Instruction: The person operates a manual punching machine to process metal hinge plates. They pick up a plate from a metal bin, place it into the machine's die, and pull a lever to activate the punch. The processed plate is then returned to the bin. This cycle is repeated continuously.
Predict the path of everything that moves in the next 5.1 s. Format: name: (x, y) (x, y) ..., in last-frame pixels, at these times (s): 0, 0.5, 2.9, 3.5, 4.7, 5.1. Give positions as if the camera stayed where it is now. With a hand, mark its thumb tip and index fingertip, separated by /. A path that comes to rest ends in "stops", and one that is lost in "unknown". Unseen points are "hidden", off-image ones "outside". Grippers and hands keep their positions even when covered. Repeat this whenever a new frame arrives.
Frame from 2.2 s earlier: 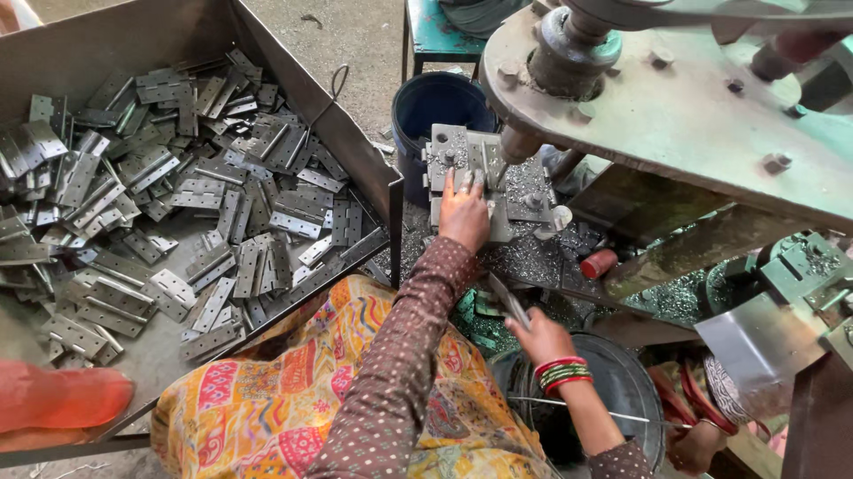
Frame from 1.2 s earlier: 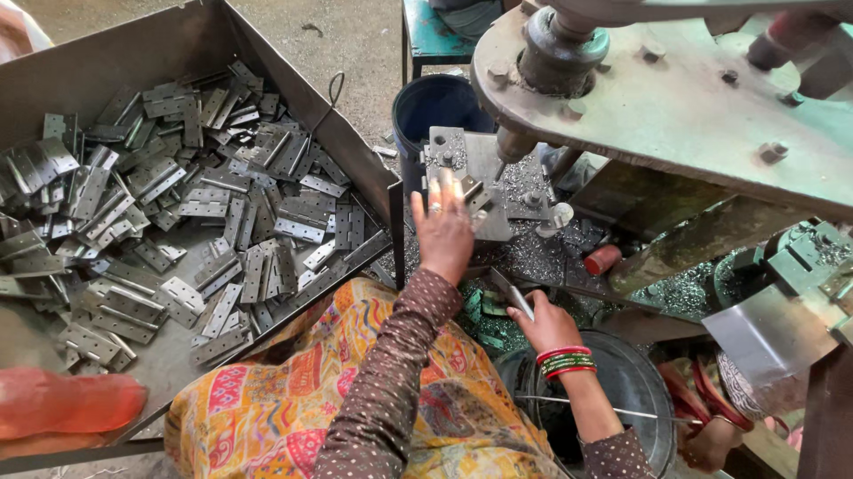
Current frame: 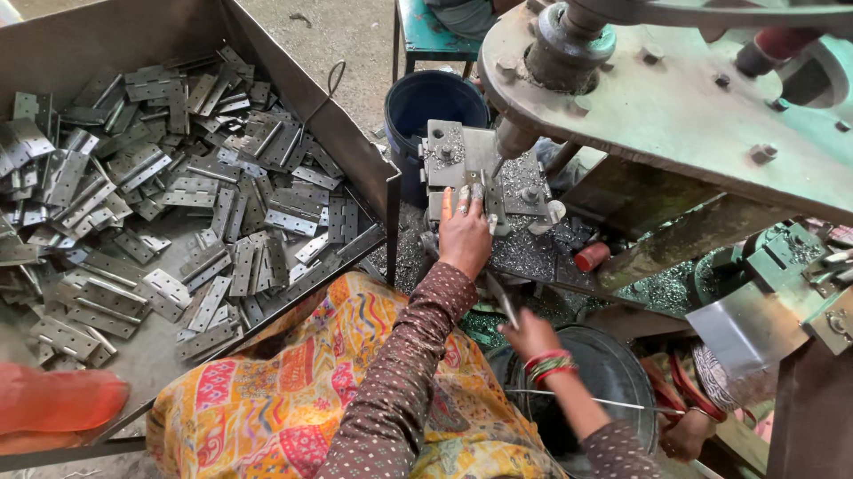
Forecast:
steel hinge plate: (484, 194) (480, 181) hidden hidden (487, 148) (487, 148)
steel hinge plate: hidden hidden (275, 259) (422, 188) (488, 198) (490, 203)
left hand: (485, 224)/(480, 224) (482, 212)/(478, 213) (252, 251)/(245, 248) (453, 217)/(447, 208) (489, 225)/(482, 213) (488, 224)/(485, 217)

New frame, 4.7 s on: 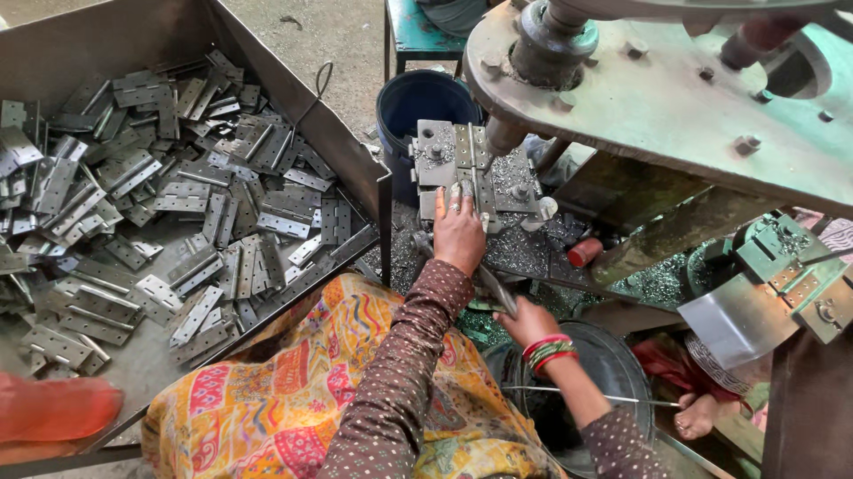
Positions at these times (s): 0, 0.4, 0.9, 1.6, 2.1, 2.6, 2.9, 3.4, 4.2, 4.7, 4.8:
metal machine lever handle: (501, 294) (500, 304) (499, 304) (502, 291) (502, 295) (507, 296) (503, 296) (503, 294) (493, 306) stops
steel hinge plate: (475, 193) (477, 198) (475, 181) (473, 162) (469, 163) (491, 230) (462, 213) (473, 202) (476, 188) (474, 184) (475, 177)
left hand: (476, 219)/(470, 208) (476, 219)/(473, 212) (477, 214)/(472, 210) (474, 203)/(469, 204) (478, 202)/(467, 197) (498, 255)/(495, 242) (473, 220)/(464, 213) (473, 216)/(455, 190) (477, 219)/(469, 205) (475, 214)/(468, 206) (473, 222)/(468, 214)

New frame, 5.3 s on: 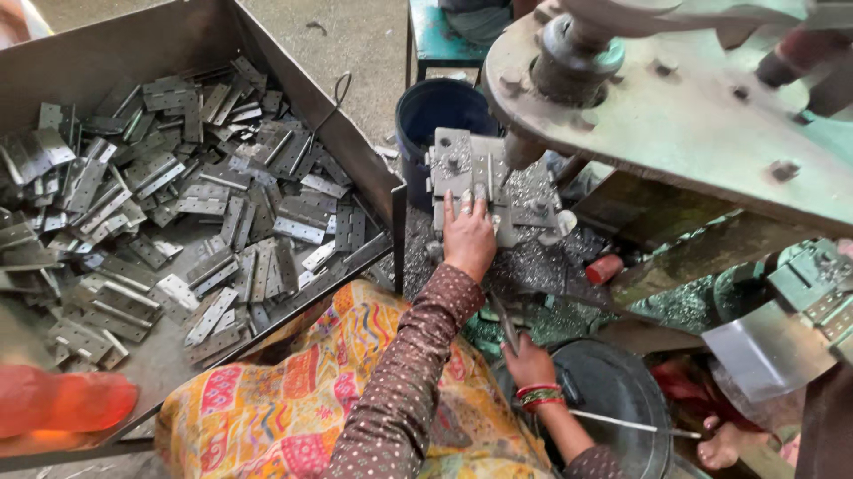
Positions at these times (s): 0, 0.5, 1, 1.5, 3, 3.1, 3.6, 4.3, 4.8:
metal machine lever handle: (505, 323) (508, 326) (520, 303) (522, 307) (514, 305) (511, 312) (512, 305) (504, 326) (518, 310)
steel hinge plate: (489, 181) (478, 173) (483, 158) (483, 158) (483, 158) (483, 158) (483, 158) hidden hidden
steel hinge plate: (251, 273) (245, 282) (239, 291) (283, 271) (491, 197) (489, 198) (487, 183) (488, 167) (495, 234)
left hand: (486, 223)/(481, 218) (490, 224)/(488, 220) (283, 281)/(260, 267) (313, 282)/(311, 271) (487, 233)/(484, 234) (488, 227)/(486, 229) (487, 222)/(480, 225) (487, 206)/(482, 209) (494, 264)/(492, 248)
right hand: (500, 345)/(517, 345) (506, 346)/(523, 349) (519, 332)/(543, 335) (517, 328)/(540, 328) (509, 338)/(532, 336) (506, 340)/(527, 339) (508, 334)/(530, 341) (499, 343)/(516, 343) (510, 325)/(534, 326)

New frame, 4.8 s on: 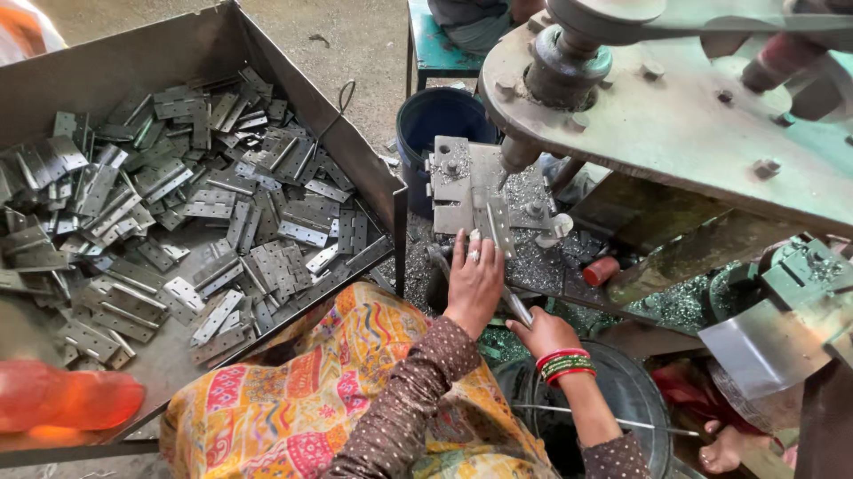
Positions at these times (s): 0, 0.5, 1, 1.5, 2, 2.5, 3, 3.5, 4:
metal machine lever handle: (516, 305) (515, 298) (515, 300) (505, 322) (502, 324) (504, 320) (515, 315) (526, 299) (522, 300)
steel hinge plate: (492, 228) (493, 199) (492, 214) (490, 202) (488, 194) (487, 177) (495, 166) (488, 161) (488, 161)
steel hinge plate: (277, 269) (277, 269) (277, 269) (277, 269) (277, 269) (277, 269) (277, 269) (277, 269) (258, 258)
left hand: (491, 257)/(489, 242) (503, 219)/(502, 204) (487, 241)/(481, 219) (484, 237)/(480, 221) (485, 226)/(481, 217) (487, 210)/(481, 209) (495, 210)/(487, 211) (372, 249)/(353, 230) (288, 270)/(283, 265)
right hand: (507, 319)/(531, 321) (509, 319)/(532, 323) (507, 321)/(531, 324) (497, 346)/(514, 345) (498, 340)/(517, 341) (500, 337)/(516, 338) (510, 334)/(530, 337) (522, 324)/(546, 325) (518, 320)/(541, 319)

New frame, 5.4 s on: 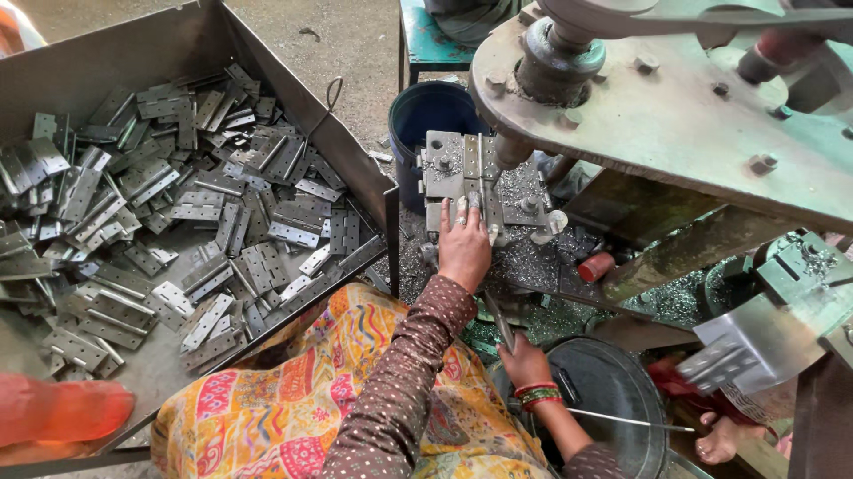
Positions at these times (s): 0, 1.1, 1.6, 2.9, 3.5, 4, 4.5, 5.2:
metal machine lever handle: (501, 323) (503, 324) (507, 311) (512, 304) (508, 318) (509, 304) (511, 307) (504, 321)
steel hinge plate: (484, 202) (483, 181) (484, 168) (475, 200) (489, 204) (486, 205) (487, 199) (482, 185)
left hand: (479, 231)/(475, 217) (483, 216)/(477, 222) (482, 201)/(477, 204) (485, 228)/(473, 207) (486, 233)/(481, 218) (486, 235)/(479, 220) (486, 232)/(482, 222) (479, 220)/(474, 214)
right hand: (497, 341)/(514, 341) (501, 340)/(520, 339) (501, 335)/(521, 335) (505, 325)/(529, 328) (503, 333)/(523, 338) (504, 330)/(523, 335) (506, 338)/(527, 340) (499, 339)/(518, 341)

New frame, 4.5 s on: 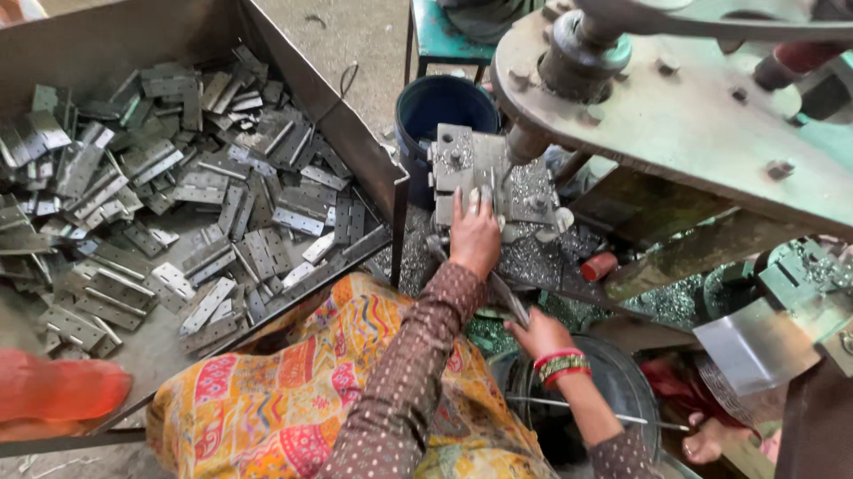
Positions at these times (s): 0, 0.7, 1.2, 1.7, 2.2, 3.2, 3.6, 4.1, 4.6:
steel hinge plate: (492, 192) (486, 177) (486, 163) (487, 153) stops
steel hinge plate: (265, 253) (265, 253) (265, 253) (265, 253) (246, 252) (483, 214) (490, 196) (487, 191) (490, 189)
left hand: (490, 225)/(486, 214) (483, 212)/(478, 206) (484, 211)/(478, 212) (379, 247)/(366, 226) (269, 258)/(255, 251) (488, 243)/(478, 218) (488, 228)/(484, 213) (485, 225)/(481, 220) (488, 223)/(483, 220)
right hand: (506, 331)/(527, 333) (499, 332)/(518, 334) (502, 333)/(520, 335) (514, 324)/(535, 329) (515, 321)/(537, 319) (504, 323)/(529, 325) stops

